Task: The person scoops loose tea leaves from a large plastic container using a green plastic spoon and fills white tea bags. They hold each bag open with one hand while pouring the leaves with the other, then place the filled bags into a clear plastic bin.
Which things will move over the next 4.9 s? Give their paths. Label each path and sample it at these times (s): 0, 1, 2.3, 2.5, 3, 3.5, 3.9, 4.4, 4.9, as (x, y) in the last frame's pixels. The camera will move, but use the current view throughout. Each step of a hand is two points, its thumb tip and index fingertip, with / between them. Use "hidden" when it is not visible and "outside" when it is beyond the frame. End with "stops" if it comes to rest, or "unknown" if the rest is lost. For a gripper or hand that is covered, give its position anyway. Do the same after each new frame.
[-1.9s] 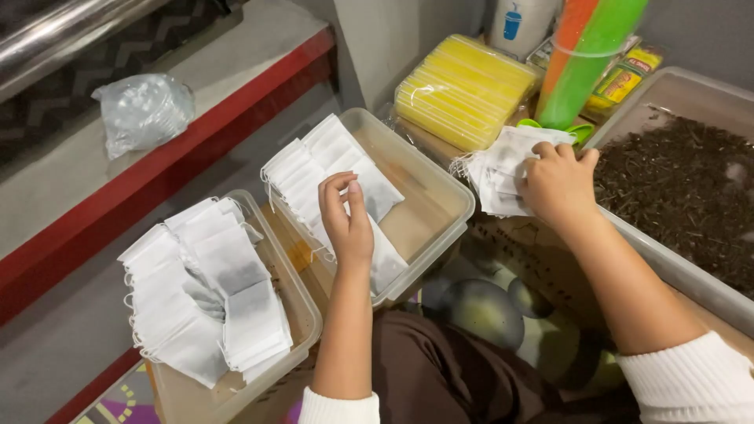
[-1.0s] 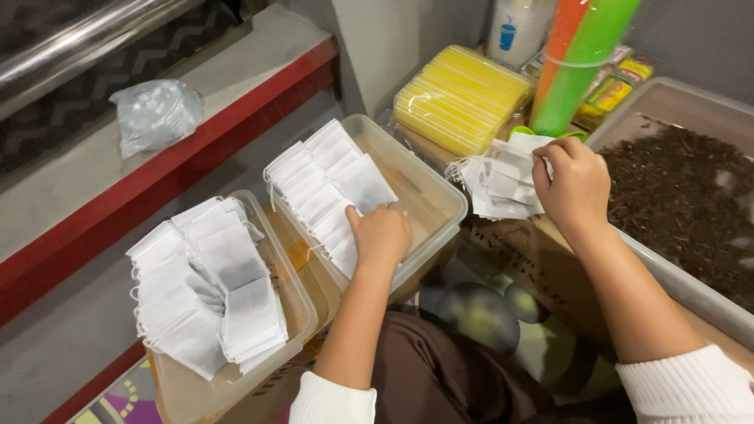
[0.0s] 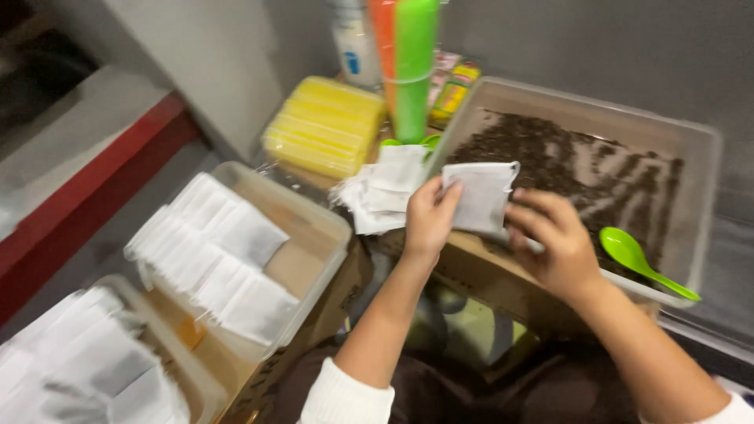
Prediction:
white drawstring tea bag: (478, 197) (572, 176) (568, 188) (573, 191) (581, 178) (583, 187) (575, 194) (552, 174) (550, 177)
green plastic spoon: (642, 263) (642, 263) (642, 263) (642, 263) (642, 263) (642, 263) (642, 258) (642, 253) (655, 237)
left hand: (461, 182)/(460, 177) (566, 177)/(565, 174) (567, 208)/(574, 168) (572, 208)/(575, 170) (570, 188)/(574, 170) (575, 206)/(584, 160) (569, 208)/(592, 162) (579, 185)/(557, 140) (575, 189)/(554, 142)
right hand: (514, 228)/(507, 210) (597, 182)/(604, 181) (576, 192)/(579, 191) (587, 182)/(596, 184) (588, 182)/(593, 184) (613, 172)/(589, 183) (569, 200)/(578, 182) (641, 271)/(693, 270) (675, 243)/(670, 242)

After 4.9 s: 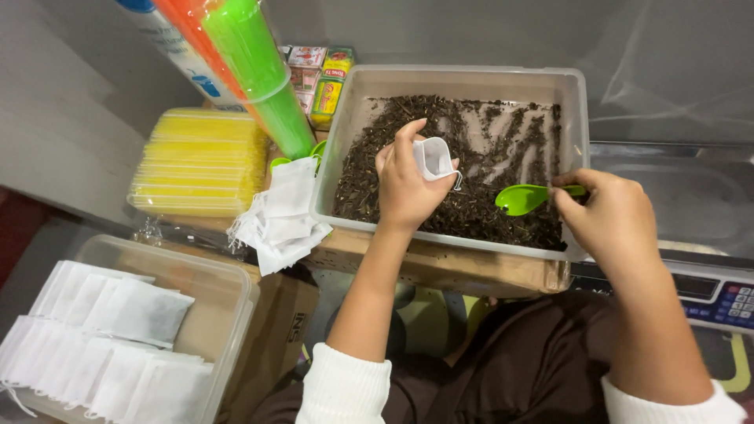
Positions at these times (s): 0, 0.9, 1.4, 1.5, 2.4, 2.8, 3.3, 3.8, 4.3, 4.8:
white drawstring tea bag: (434, 159) (450, 168) (446, 167) (445, 166) (447, 171) (448, 170) (443, 174) (443, 165) (424, 159) (412, 152)
green plastic spoon: (537, 197) (526, 198) (527, 192) (533, 189) (504, 156) (492, 147) (460, 150) (468, 144) (451, 144) (495, 107)
left hand: (458, 166)/(423, 125) (465, 188)/(447, 131) (461, 188)/(438, 125) (461, 188)/(436, 124) (465, 192)/(444, 129) (467, 191)/(449, 132) (462, 183)/(438, 130) (452, 182)/(428, 122) (442, 168)/(398, 112) (433, 156)/(380, 117)
right hand: (560, 194)/(558, 192) (544, 179)/(541, 186) (563, 164)/(556, 175) (567, 163)/(559, 174) (543, 118)/(533, 132) (515, 111)/(508, 128) (469, 131)/(465, 136) (491, 117)/(481, 127) (483, 165)/(471, 149) (535, 94)/(527, 99)

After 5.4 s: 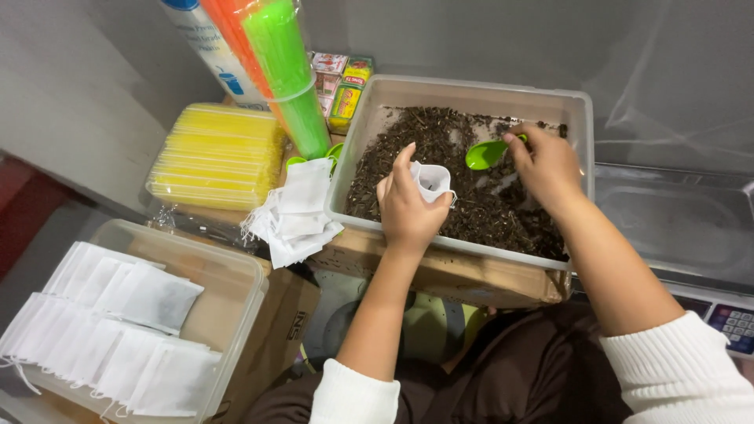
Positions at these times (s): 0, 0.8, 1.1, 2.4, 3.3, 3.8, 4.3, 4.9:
green plastic spoon: (497, 150) (498, 166) (505, 163) (505, 155) (454, 156) (451, 162) (444, 174) (468, 153)
right hand: (508, 137)/(508, 135) (525, 130)/(512, 145) (528, 127)/(517, 145) (535, 119)/(523, 130) (466, 145)/(461, 146) (459, 172)/(458, 164) (451, 209)/(450, 201) (484, 173)/(481, 163)

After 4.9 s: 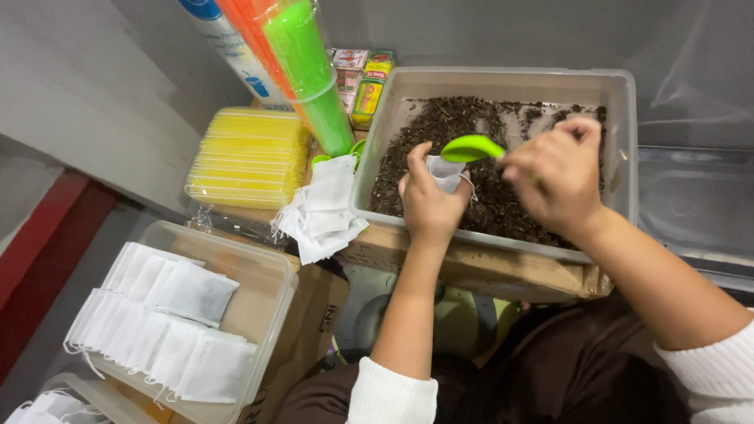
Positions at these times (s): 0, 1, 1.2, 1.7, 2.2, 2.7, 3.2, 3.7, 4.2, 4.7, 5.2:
green plastic spoon: (487, 150) (526, 173) (535, 163) (543, 157) (547, 157) (525, 137) (490, 142) (484, 156) (543, 138) (537, 187) (548, 174)
left hand: (465, 182)/(427, 147) (473, 186)/(431, 137) (469, 185)/(431, 139) (468, 185)/(432, 140) (472, 188)/(435, 140) (477, 192)/(439, 137) (475, 187)/(435, 136) (478, 187)/(437, 137) (476, 183)/(436, 144) (469, 182)/(428, 142) (473, 184)/(435, 141)
right hand: (503, 169)/(500, 159) (539, 150)/(534, 154) (563, 125)/(554, 139) (584, 115)/(567, 133) (581, 117)/(565, 134) (560, 95)/(542, 113) (505, 117)/(498, 129) (500, 159)/(498, 149) (576, 124)/(571, 127) (547, 173)/(543, 173) (570, 147)/(561, 158)

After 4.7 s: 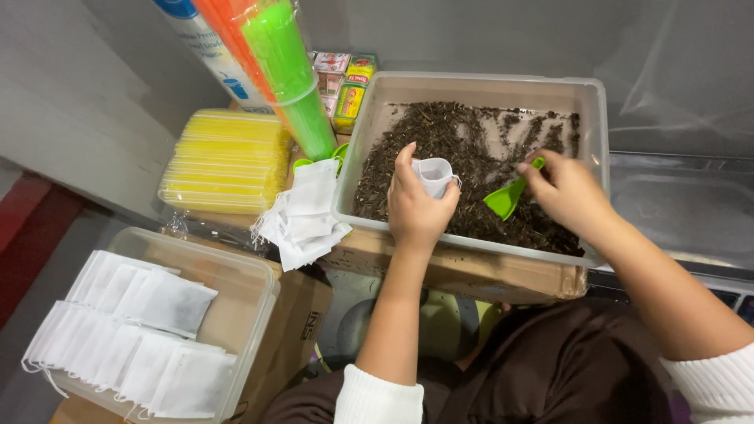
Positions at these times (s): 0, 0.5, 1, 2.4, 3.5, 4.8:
green plastic spoon: (515, 190) (525, 177) (526, 175) (461, 144) (514, 160) (520, 240)
left hand: (449, 185)/(410, 145) (454, 187)/(416, 145) (453, 183)/(418, 145) (452, 185)/(410, 142) (420, 182)/(411, 153) (433, 170)/(417, 155)
right hand: (525, 176)/(521, 177) (546, 151)/(538, 161) (556, 145)/(546, 157) (487, 109)/(484, 125) (550, 143)/(546, 150) (446, 191)/(451, 163)

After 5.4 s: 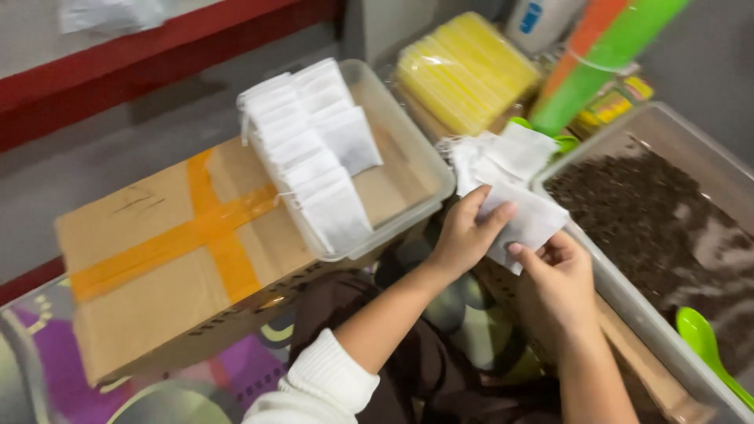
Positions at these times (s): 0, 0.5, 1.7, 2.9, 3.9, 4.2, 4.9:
white drawstring tea bag: (523, 221) (421, 186) (332, 151) (348, 147) (336, 128) stops
left hand: (511, 209)/(501, 200) (420, 205)/(392, 165) (362, 186)/(335, 171) (291, 157)/(267, 139) (297, 156)/(269, 138) (299, 159)/(269, 140) (302, 160)/(272, 137)
right hand: (503, 245)/(518, 247) (407, 219)/(424, 209) (348, 208)/(351, 180) (363, 174)/(378, 115) (361, 172)/(355, 108) (362, 166)/(360, 100) (502, 166)/(513, 178)

